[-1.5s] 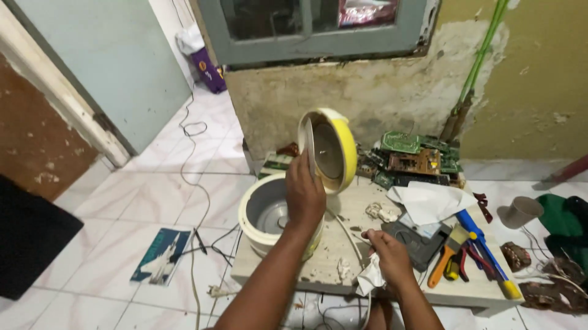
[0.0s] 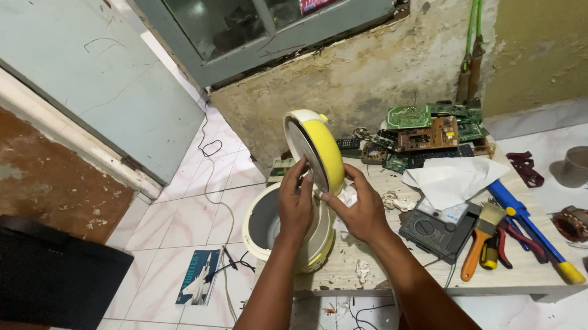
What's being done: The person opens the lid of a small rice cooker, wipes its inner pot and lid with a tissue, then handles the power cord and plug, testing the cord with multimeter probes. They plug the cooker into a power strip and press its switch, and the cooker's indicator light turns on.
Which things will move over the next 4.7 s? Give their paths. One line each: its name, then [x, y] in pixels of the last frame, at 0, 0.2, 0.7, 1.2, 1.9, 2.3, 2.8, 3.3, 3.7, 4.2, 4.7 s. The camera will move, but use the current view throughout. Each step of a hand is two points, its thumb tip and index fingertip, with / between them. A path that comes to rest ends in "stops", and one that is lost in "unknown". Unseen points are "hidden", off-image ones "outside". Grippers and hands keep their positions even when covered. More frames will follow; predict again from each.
white and yellow rice cooker: [285, 227] [285, 231] [283, 231] [293, 227] [274, 231] [296, 235] [289, 235] [268, 246] [266, 245] stops
round metal inner lid plate: [304, 156] [302, 155] [307, 156] [253, 173] stops
crumpled white tissue: [347, 196] [345, 195] [345, 199] [351, 198] [376, 269] [378, 269] [367, 266] [263, 225] [283, 232] [263, 240] [269, 241]
left hand: [309, 176]/[305, 157] [309, 169]/[300, 155] [316, 170]/[310, 155] [280, 214]/[274, 205] [292, 274]/[280, 255] [254, 252]/[242, 240] [254, 255]/[238, 244] [253, 266]/[223, 252] [249, 268]/[223, 255] [245, 273]/[227, 257] [239, 277]/[228, 259]
right hand: [323, 197]/[341, 166] [323, 198]/[341, 167] [326, 202]/[340, 170] [331, 202]/[346, 173] [382, 237]/[370, 232] [386, 267]/[386, 243] [373, 261]/[379, 258] [274, 244]/[264, 227] [294, 244]/[301, 231] [268, 267]/[277, 261] [276, 243]/[284, 236]

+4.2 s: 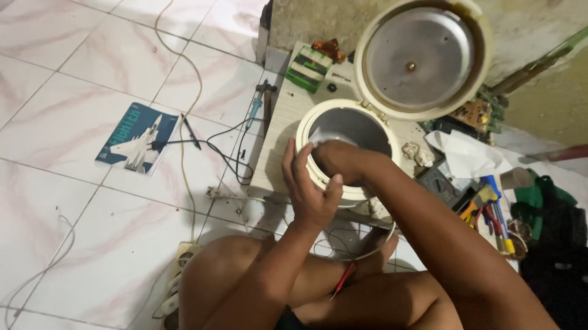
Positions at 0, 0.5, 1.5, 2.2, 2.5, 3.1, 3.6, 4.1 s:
crumpled white tissue: [319, 140] [330, 146] [340, 128] [342, 135] hidden hidden hidden [350, 118]
left hand: [342, 176]/[313, 145] [341, 178]/[316, 149] [372, 200]/[332, 159] [375, 193]/[335, 164] [375, 192]/[336, 162] [376, 193]/[335, 162] [374, 197]/[325, 154] [378, 199]/[326, 155]
right hand: [319, 173]/[321, 170] [348, 154]/[350, 149] [349, 150]/[348, 147] [353, 153]/[352, 145] [360, 164]/[365, 157] [365, 167]/[372, 160] [335, 174]/[338, 175] [371, 114]/[371, 120]

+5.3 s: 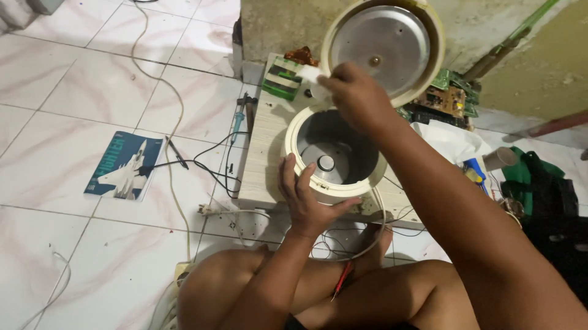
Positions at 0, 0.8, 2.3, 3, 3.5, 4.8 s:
white and yellow rice cooker: [334, 154] [337, 156] [335, 157] [338, 154] [335, 157] [346, 149]
crumpled white tissue: [311, 78] hidden [318, 86] [411, 100] [396, 152] [404, 168]
right hand: [323, 81]/[328, 88] [349, 100]/[354, 99] [343, 90]/[341, 86] [428, 110]/[418, 105] [398, 138]/[401, 128] [417, 163]/[405, 153]

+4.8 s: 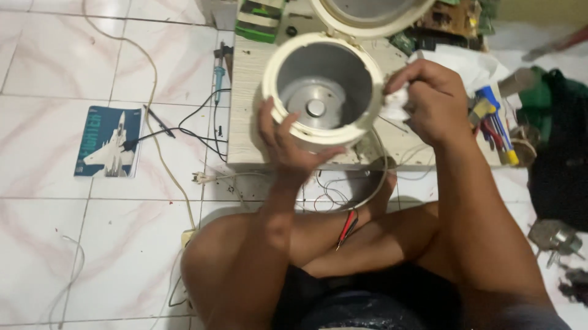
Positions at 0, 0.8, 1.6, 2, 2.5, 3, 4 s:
white and yellow rice cooker: [322, 93] [321, 100] [310, 78] stops
crumpled white tissue: [395, 105] [406, 182] [492, 208] [535, 195] [439, 210] [487, 138] [394, 70]
white power cord with plug: [202, 178] [204, 193] [248, 194] [271, 205] [39, 201] [61, 157] [123, 139]
left hand: [347, 142]/[295, 111] [332, 155]/[312, 131] [433, 257]/[415, 263] [285, 180]/[292, 167] [178, 186]/[180, 185] [201, 203]/[184, 173] [212, 165]/[193, 138]
right hand: [411, 96]/[395, 86] [404, 165]/[405, 169] [477, 222]/[449, 194] [510, 174]/[500, 177] [431, 183]/[428, 199] [478, 120]/[476, 120] [482, 62]/[481, 57]

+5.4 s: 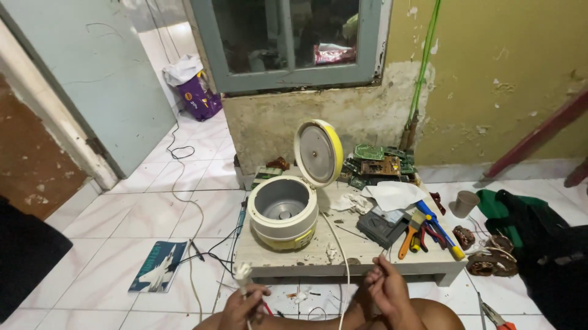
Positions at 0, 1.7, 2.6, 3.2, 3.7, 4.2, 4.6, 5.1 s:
white power cord with plug: [243, 273] [297, 264] [165, 255] [204, 260] [157, 287] [111, 312] outside [240, 296]
red and black multimeter probes: [269, 310] hidden outside outside [515, 320] [446, 302] [403, 290] [412, 296]
left hand: [258, 292]/[268, 293] [305, 274]/[311, 274] [157, 275]/[193, 241] [180, 267]/[211, 232] unknown

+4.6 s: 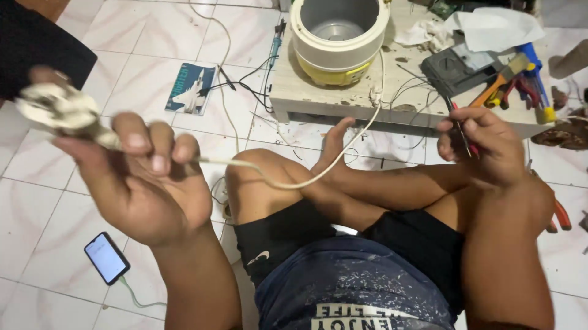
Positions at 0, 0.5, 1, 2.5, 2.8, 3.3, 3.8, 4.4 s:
white power cord with plug: [60, 110] [271, 117] [275, 105] [255, 114] [258, 115] [259, 115] [254, 119] [253, 123]
red and black multimeter probes: [465, 136] [462, 147] [373, 216] [343, 197] stops
left hand: [67, 145]/[43, 81] [283, 124]/[278, 109] [280, 99]/[279, 106] [246, 100]/[251, 109] [249, 100]/[255, 110] [251, 101]/[256, 110] [247, 107]/[252, 115] [246, 108]/[252, 118]
right hand: [475, 124]/[461, 114] [457, 140]/[451, 121] [373, 180]/[356, 173] [330, 136]/[329, 136] [333, 131]/[329, 135] [340, 118]/[340, 119] [398, 137]/[381, 131] [383, 143]/[378, 138]

